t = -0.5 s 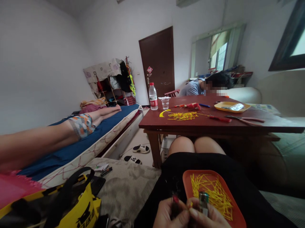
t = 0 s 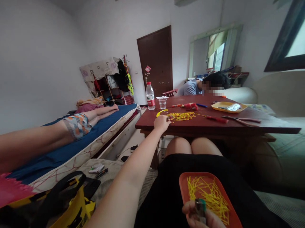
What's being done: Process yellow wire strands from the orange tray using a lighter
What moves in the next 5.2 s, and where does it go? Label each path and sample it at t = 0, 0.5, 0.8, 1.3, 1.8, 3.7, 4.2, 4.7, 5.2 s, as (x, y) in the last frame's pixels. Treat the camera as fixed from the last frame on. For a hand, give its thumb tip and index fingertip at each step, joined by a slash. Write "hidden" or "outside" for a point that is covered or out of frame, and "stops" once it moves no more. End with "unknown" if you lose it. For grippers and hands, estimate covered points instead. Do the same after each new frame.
green lighter with metal top: hidden (229, 203) (204, 207) (221, 191) (223, 195) (203, 220) (199, 215) (198, 216) (200, 223)
small red and black snips: (172, 185) (174, 165) (170, 200) (176, 203) (186, 204) (177, 219) (178, 222) (171, 217) (167, 216)
short yellow wire strand: hidden hidden hidden hidden (202, 199) (182, 218) (180, 210) (180, 211) (181, 216)
left hand: (172, 117)/(170, 117) (177, 167)/(180, 169) (180, 205)/(177, 206) (180, 206)/(183, 209) (200, 215)/(196, 204) (175, 217)/(181, 225) outside/(184, 225) (179, 221)/outside (176, 219)/(175, 226)

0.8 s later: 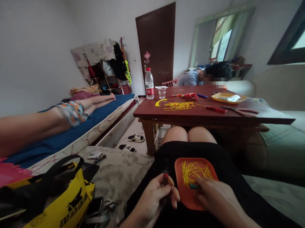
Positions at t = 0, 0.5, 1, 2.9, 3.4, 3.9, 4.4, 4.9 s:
green lighter with metal top: (194, 187) (212, 173) (214, 176) (195, 197) (192, 193) (191, 194) (192, 199) (193, 205)
small red and black snips: (165, 181) (171, 183) (179, 185) (170, 197) (171, 199) (165, 196) (161, 194) (160, 194)
short yellow wire strand: hidden hidden (194, 180) (175, 196) (174, 189) (174, 190) (174, 194) (174, 198)
left hand: (174, 185)/(172, 186) (174, 186)/(176, 188) (192, 193)/(188, 184) (168, 195)/(174, 201) (175, 209)/(176, 201) (173, 198)/(172, 204) (170, 197)/(168, 203) (169, 197)/(167, 203)
right hand: (203, 194)/(196, 191) (198, 177)/(205, 185) (196, 178)/(198, 179) (175, 198)/(180, 212) (173, 194)/(175, 203) (172, 195)/(177, 207) unknown

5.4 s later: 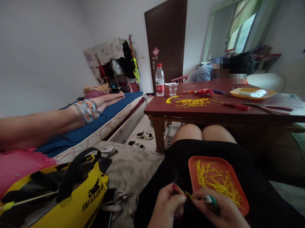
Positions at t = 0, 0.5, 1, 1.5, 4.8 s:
small red and black snips: (175, 190) (173, 189) (178, 190) (174, 187) (170, 179)
short yellow wire strand: (188, 194) (187, 194) (188, 199) (192, 201) hidden
left hand: (184, 196)/(181, 197) (185, 195)/(183, 197) (186, 191)/(182, 200) (182, 187)/(180, 197) (181, 187)/(179, 182)

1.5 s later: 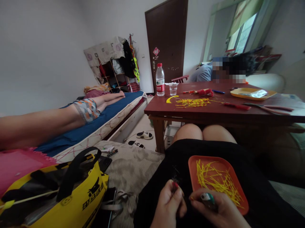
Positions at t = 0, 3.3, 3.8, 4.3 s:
small red and black snips: (174, 187) (170, 179) (173, 181) (186, 190)
left hand: (182, 186)/(180, 196) (181, 186)/(179, 181) (179, 191)/(183, 176) (204, 203)/(198, 203)

